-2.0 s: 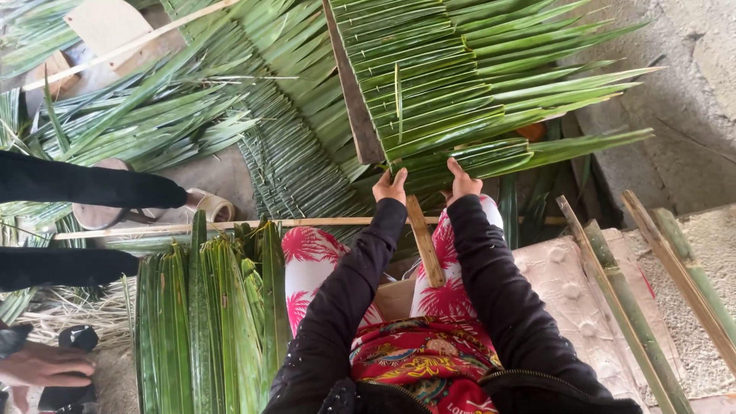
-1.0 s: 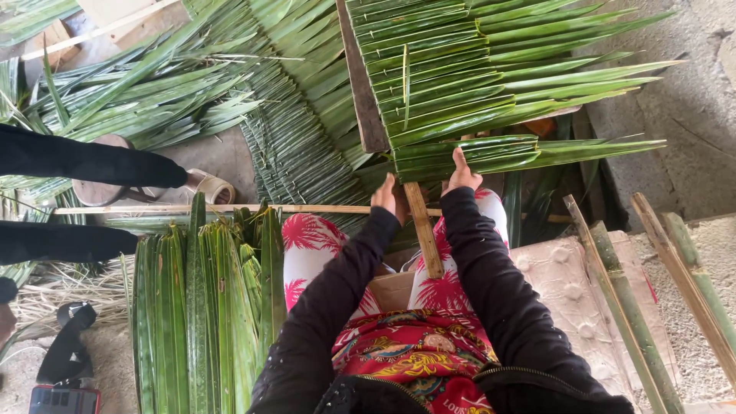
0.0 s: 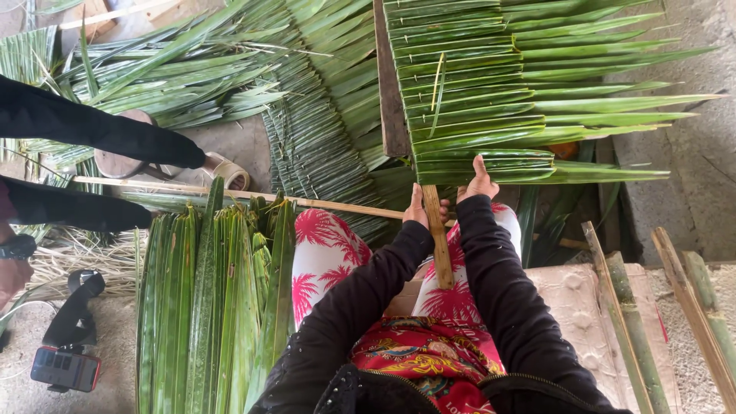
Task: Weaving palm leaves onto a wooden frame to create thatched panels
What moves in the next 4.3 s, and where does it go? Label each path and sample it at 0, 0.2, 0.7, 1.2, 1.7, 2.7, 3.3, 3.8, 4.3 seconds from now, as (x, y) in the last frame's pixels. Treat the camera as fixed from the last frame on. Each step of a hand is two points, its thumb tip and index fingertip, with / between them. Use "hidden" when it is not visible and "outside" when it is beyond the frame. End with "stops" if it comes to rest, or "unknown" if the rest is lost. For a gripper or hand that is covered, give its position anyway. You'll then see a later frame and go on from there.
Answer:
folded green palm leaf: (520, 168) (519, 166) (525, 161) (527, 160) (527, 160) (520, 152) (534, 145) (526, 152) (525, 150)
left hand: (422, 183)/(439, 194) (424, 181)/(439, 195) (424, 178)/(441, 193) (422, 179)/(441, 196) (420, 177)/(439, 195) (432, 145)/(415, 152) (423, 129)/(409, 144) (437, 110)/(434, 109) (427, 111)/(422, 111)
right hand: (477, 154)/(494, 181) (477, 153)/(493, 181) (480, 151)/(495, 175) (479, 148)/(496, 174) (479, 149)/(494, 174) (475, 142)/(479, 162) (446, 144)/(456, 161) (441, 149)/(453, 169) (440, 146)/(455, 171)

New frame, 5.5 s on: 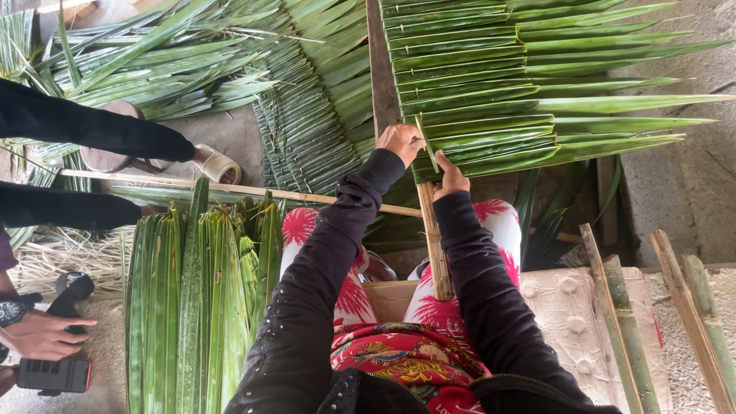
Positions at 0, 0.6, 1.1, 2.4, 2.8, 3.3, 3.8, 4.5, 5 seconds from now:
palm thatch panel on bamboo slat: (476, 80) (477, 81) (477, 78) (474, 50) (474, 53) (478, 63) (479, 65) (479, 61) (470, 66)
folded green palm leaf: (520, 152) (520, 155) (522, 155) (532, 143) (526, 147) (527, 150) (526, 151) (529, 149) (522, 159)
thin stitching strip: (425, 140) (427, 146) (432, 95) (444, 112) (449, 101) (450, 107) (450, 111) (443, 129) (435, 146)
left hand: (426, 142)/(421, 140) (422, 143)/(423, 145) (434, 142)/(427, 142) (390, 147)/(395, 139) (431, 157)/(436, 150) (428, 161)/(435, 157) (424, 161)/(433, 164) (423, 161)/(425, 162) (437, 165)/(429, 169)
right hand: (436, 147)/(447, 167) (436, 149)/(447, 169) (439, 151)/(448, 164) (425, 124)/(454, 142) (411, 114)/(444, 139) (414, 115)/(442, 137) (423, 118)/(443, 129) (442, 142)/(463, 159) (434, 158)/(448, 165)

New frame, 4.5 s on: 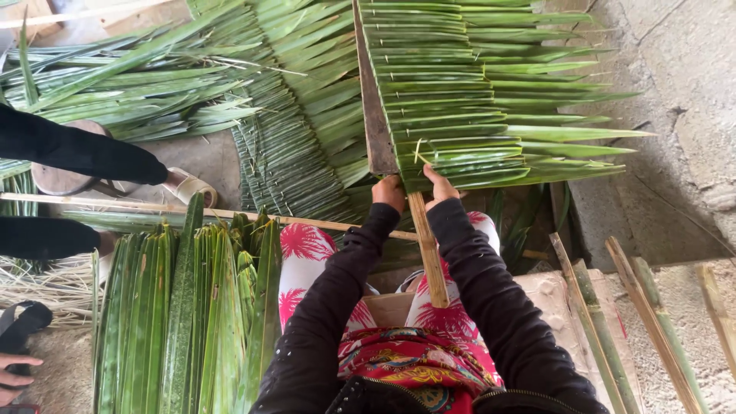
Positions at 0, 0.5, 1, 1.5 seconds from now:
thin stitching strip: (419, 153) (413, 167) (411, 162) (412, 183)
left hand: (403, 180)/(404, 181) (417, 182)/(410, 186) (409, 195)/(415, 197) (474, 308)/(475, 312)
right hand: (421, 162)/(438, 179) (412, 178)/(423, 186) (416, 167)/(432, 183) (416, 166)/(421, 168)

